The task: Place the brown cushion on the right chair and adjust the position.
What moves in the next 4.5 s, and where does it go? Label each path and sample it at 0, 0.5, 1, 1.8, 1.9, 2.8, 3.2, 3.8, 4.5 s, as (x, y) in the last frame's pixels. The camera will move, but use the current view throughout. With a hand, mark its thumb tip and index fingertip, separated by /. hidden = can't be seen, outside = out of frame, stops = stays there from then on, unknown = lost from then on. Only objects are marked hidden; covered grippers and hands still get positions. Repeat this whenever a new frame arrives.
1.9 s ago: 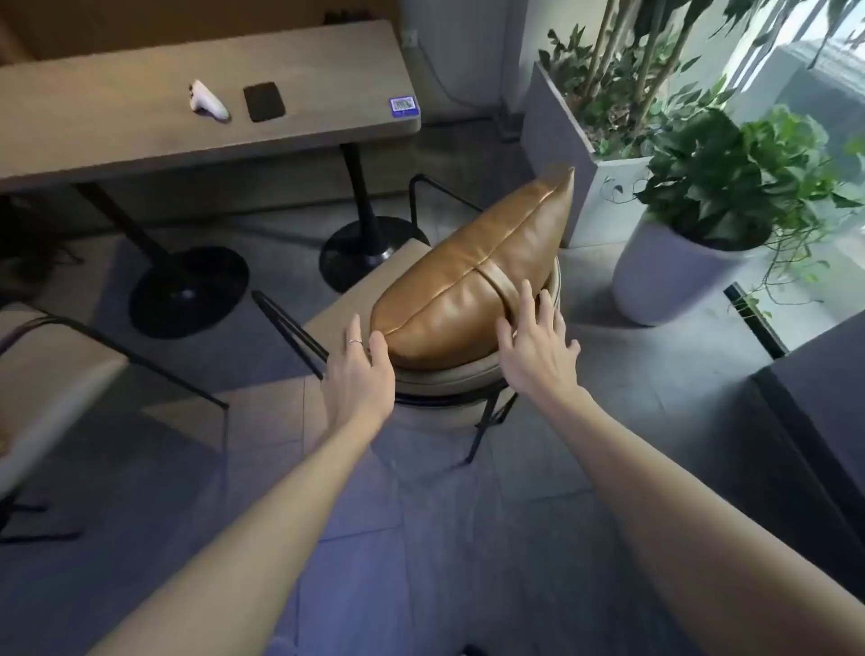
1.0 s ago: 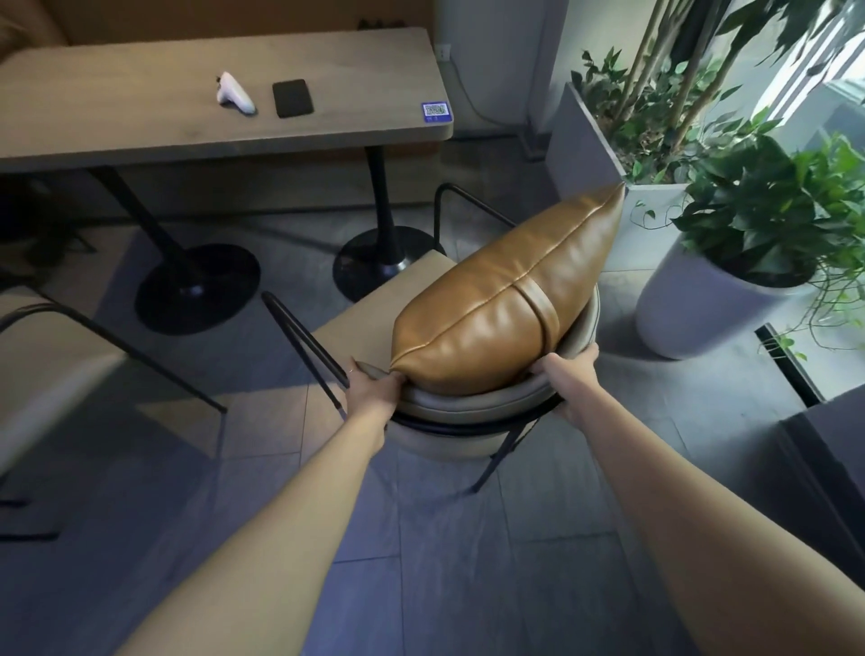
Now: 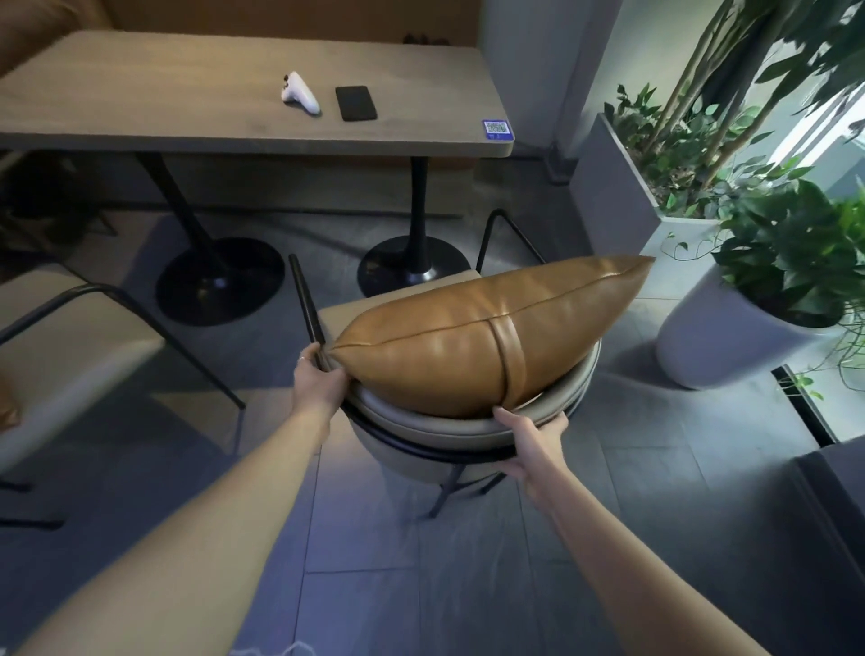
beige chair with black metal frame: (446, 379) (406, 384) (407, 384) (384, 355) (381, 347) (380, 333) (394, 308) (410, 277) (403, 275)
brown leather cushion: (489, 335) (442, 333) (441, 331) (404, 303) (398, 294) (391, 274) (388, 253) (402, 225) (399, 225)
left hand: (351, 361)/(323, 348) (353, 392)/(308, 383) (364, 402)/(322, 376) (328, 360)/(298, 332) (329, 348)/(288, 324) (360, 334)/(300, 327) (359, 308)/(281, 293) (371, 278)/(298, 264) (375, 278)/(308, 257)
right hand: (485, 404)/(546, 404) (448, 411)/(503, 411) (464, 405)/(498, 399) (416, 363)/(481, 378) (416, 356)/(476, 371) (454, 327)/(494, 327) (453, 308)/(476, 306) (459, 276)/(487, 277) (460, 271)/(493, 277)

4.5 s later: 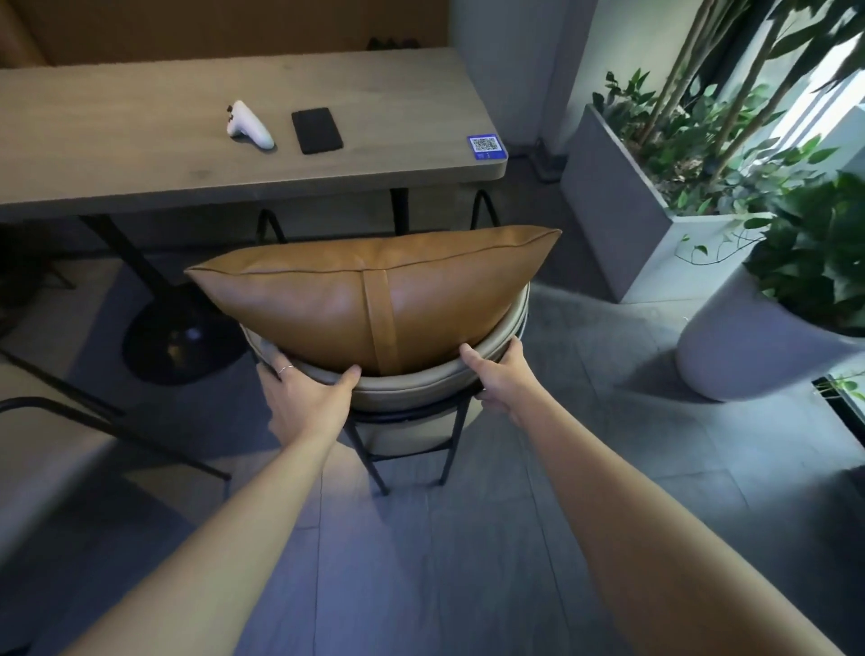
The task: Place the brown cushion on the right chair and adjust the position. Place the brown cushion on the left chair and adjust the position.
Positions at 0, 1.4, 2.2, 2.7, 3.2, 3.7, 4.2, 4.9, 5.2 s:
beige chair with black metal frame: (389, 363) (365, 356) (369, 359) (367, 352) (384, 354) (423, 336) stops
brown leather cushion: (378, 298) (343, 288) (344, 292) (343, 283) (363, 285) (313, 355) stops
left hand: (355, 364)/(267, 346) (465, 364)/(380, 352) (464, 369)/(377, 352) (464, 354)/(374, 341) (404, 343)/(343, 331) outside unknown
right hand: (460, 343)/(501, 339) (484, 333)/(523, 319) (482, 337)/(522, 324) (480, 325)/(522, 312) (478, 329)/(508, 324) (194, 230)/(237, 190) unknown

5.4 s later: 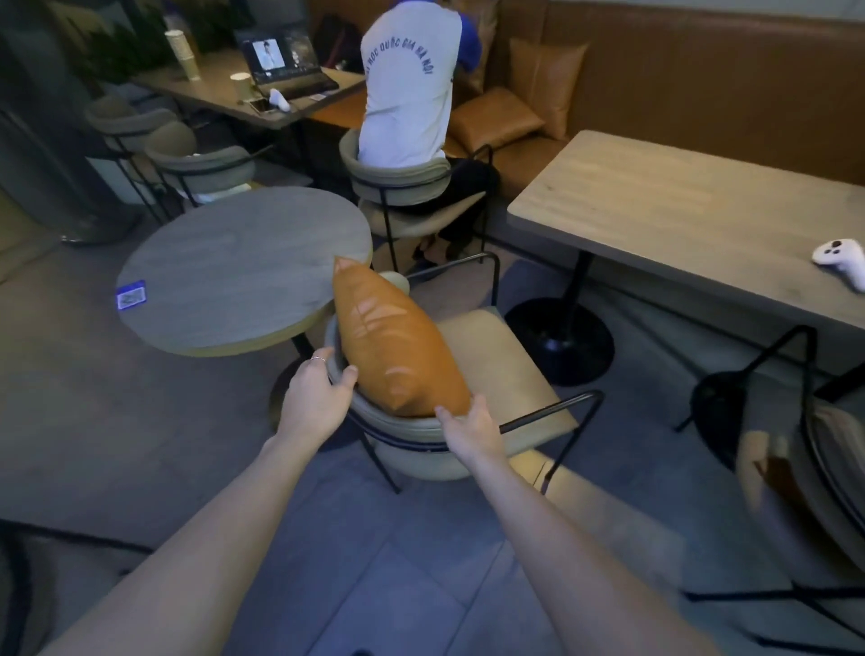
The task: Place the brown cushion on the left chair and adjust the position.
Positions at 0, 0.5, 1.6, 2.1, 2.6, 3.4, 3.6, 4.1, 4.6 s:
beige chair with black metal frame: (449, 390) (425, 383) (448, 377) (499, 374) (503, 365) (512, 357) stops
brown leather cushion: (396, 342) (401, 349) (413, 349) (476, 356) (494, 352) (563, 356) (569, 353) (569, 358) (578, 351)
left hand: (352, 365)/(330, 349) (349, 337)/(322, 331) (404, 326)/(364, 341) (483, 336)/(436, 351) (472, 322)/(429, 337) (471, 308)/(455, 318) (477, 305)/(463, 315) (478, 304)/(467, 315) (488, 297)/(473, 314)
right hand: (438, 403)/(468, 394) (448, 412)/(489, 438) (473, 407)/(529, 418) (564, 372)/(607, 379) (511, 391)/(555, 417) (530, 375)/(577, 404) (535, 371)/(577, 395) (536, 381)/(574, 403) (519, 372)/(536, 374)

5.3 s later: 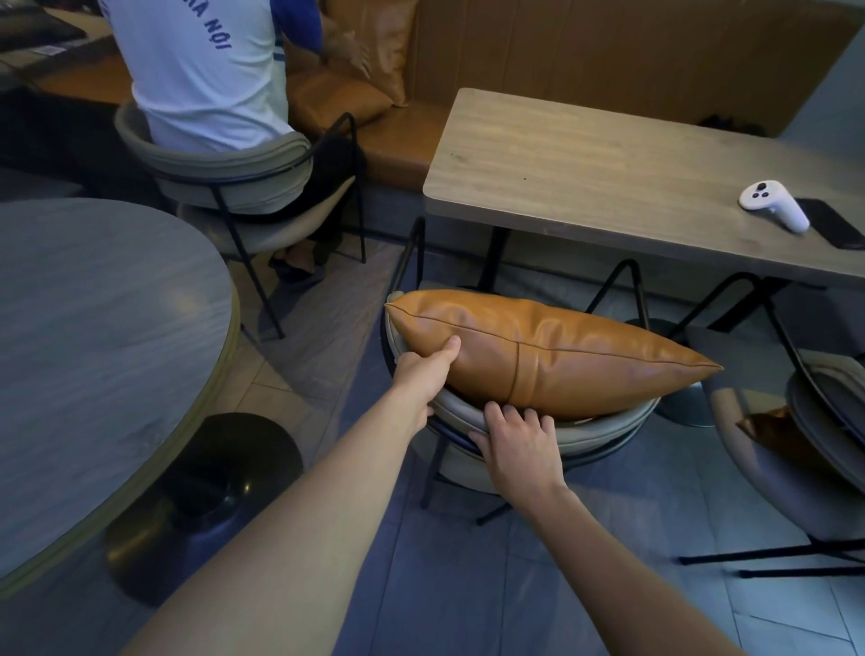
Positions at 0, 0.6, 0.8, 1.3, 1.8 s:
right hand: (479, 446)/(497, 431) (476, 424)/(485, 419) (472, 428)/(486, 423) (473, 427)/(500, 424) (474, 434)/(491, 414)

